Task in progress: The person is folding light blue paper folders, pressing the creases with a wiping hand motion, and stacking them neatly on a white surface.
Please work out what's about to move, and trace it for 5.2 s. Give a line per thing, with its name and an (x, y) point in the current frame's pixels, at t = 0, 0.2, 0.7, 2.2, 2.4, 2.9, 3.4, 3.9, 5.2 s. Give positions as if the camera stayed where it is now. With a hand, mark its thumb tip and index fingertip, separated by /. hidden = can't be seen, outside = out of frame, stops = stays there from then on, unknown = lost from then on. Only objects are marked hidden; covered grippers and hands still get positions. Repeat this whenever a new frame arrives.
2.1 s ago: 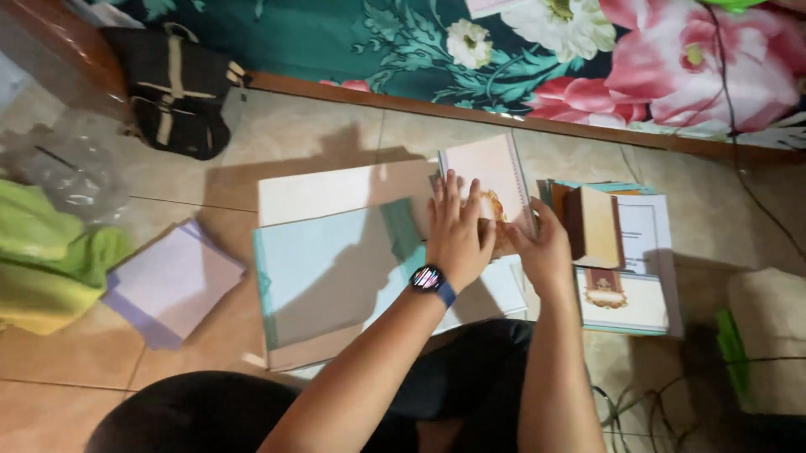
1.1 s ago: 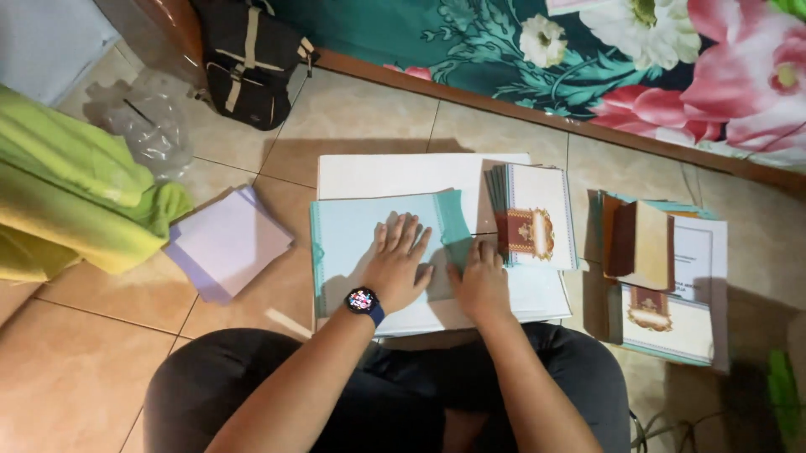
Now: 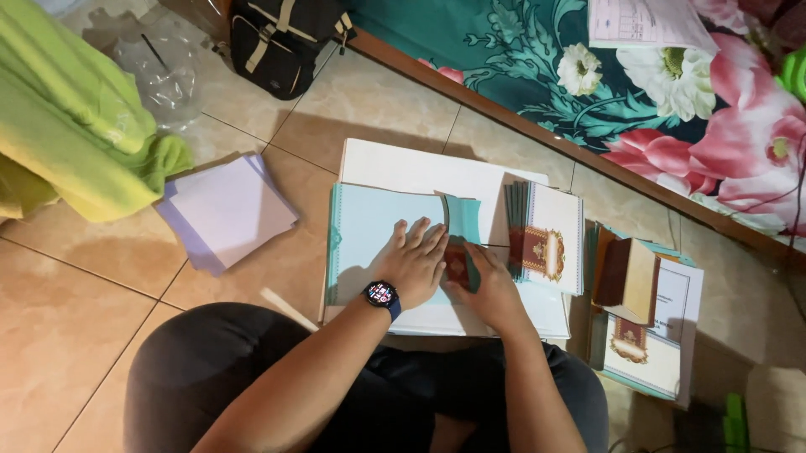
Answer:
light blue paper folder with brown emblem: (397, 248) (399, 248) (400, 249) (397, 248) (398, 252) (399, 250) (396, 250) (401, 250) (417, 247)
left hand: (442, 262)/(443, 235) (442, 263)/(443, 237) (444, 263)/(449, 232) (445, 272)/(442, 241) (430, 282)/(443, 243) (432, 281)/(445, 237) (452, 276)/(459, 248) (464, 261)/(457, 257) (436, 257)/(435, 221)
right hand: (449, 288)/(465, 242) (456, 282)/(467, 244) (453, 286)/(467, 239) (458, 278)/(469, 271) (459, 279)/(478, 261) (458, 268)/(473, 260) (461, 267)/(468, 261) (469, 267)/(472, 255) (435, 289)/(440, 250)

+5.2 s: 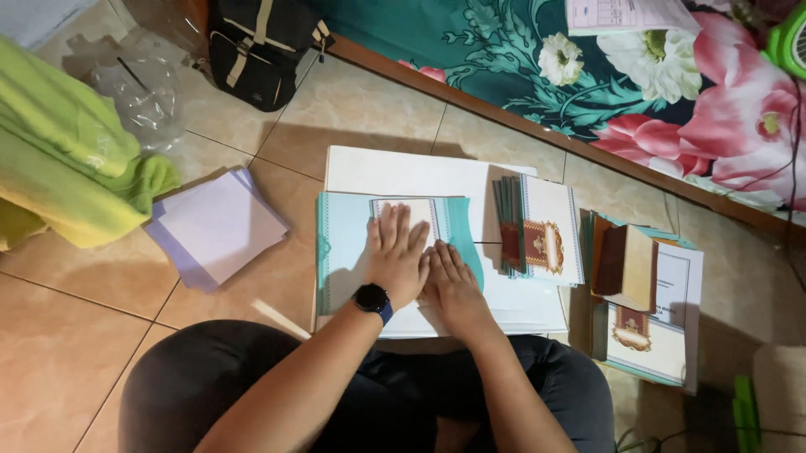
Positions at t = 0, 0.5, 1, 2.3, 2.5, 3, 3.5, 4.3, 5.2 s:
light blue paper folder with brown emblem: (407, 250) (409, 251) (407, 256) (543, 229) stops
light blue paper folder with brown emblem: (350, 252) (350, 252) (350, 252) (350, 252) (383, 253) (387, 250) (387, 248) (390, 250) (419, 258)
left hand: (426, 259)/(424, 223) (417, 252)/(409, 219) (412, 249)/(411, 217) (503, 271)/(506, 242) (445, 281)/(447, 257) (427, 291)/(430, 256) (435, 284)/(425, 251) (434, 279)/(429, 245) (403, 257)/(392, 237)
right hand: (428, 292)/(431, 251) (424, 252)/(429, 216) (435, 279)/(452, 269) (597, 255)/(611, 238) (511, 254)/(514, 242) (457, 266)/(454, 261) (443, 251)/(437, 223) (448, 278)/(462, 273) (444, 297)/(450, 271)

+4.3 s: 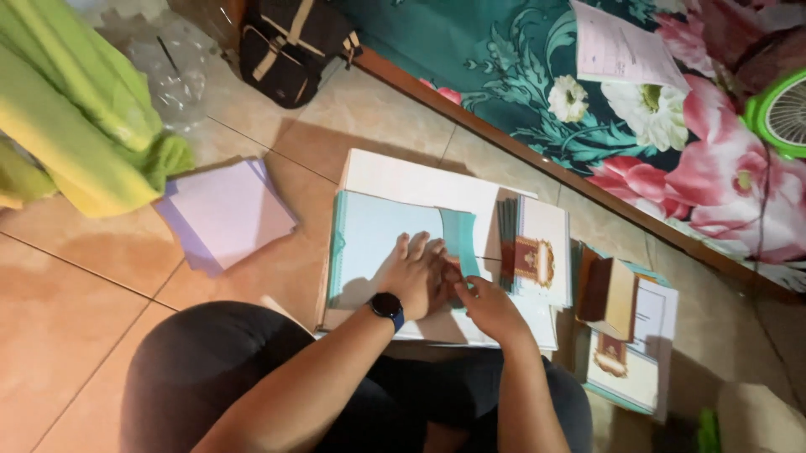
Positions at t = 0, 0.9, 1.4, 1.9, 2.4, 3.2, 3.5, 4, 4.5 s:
light blue paper folder with brown emblem: (393, 255) (421, 266) (411, 261) (414, 258) (412, 265) (539, 247) (547, 243) stops
light blue paper folder with brown emblem: hidden (357, 253) (357, 253) (357, 253) (357, 253) (357, 253) (357, 253) (384, 256) (393, 256)
left hand: (446, 284)/(442, 251) (415, 261)/(406, 241) (437, 262)/(432, 231) (430, 258)/(426, 225) (421, 261)/(425, 234) (546, 249)/(516, 227) (547, 262)/(517, 227) (449, 275)/(452, 243) (449, 280)/(449, 247)
right hand: (455, 285)/(466, 283) (453, 302)/(459, 278) (451, 290)/(446, 264) (434, 263)/(440, 229) (439, 290)/(458, 279) (577, 273)/(585, 270) (586, 271)/(604, 268) (468, 278)/(494, 261) (476, 273)/(480, 255)

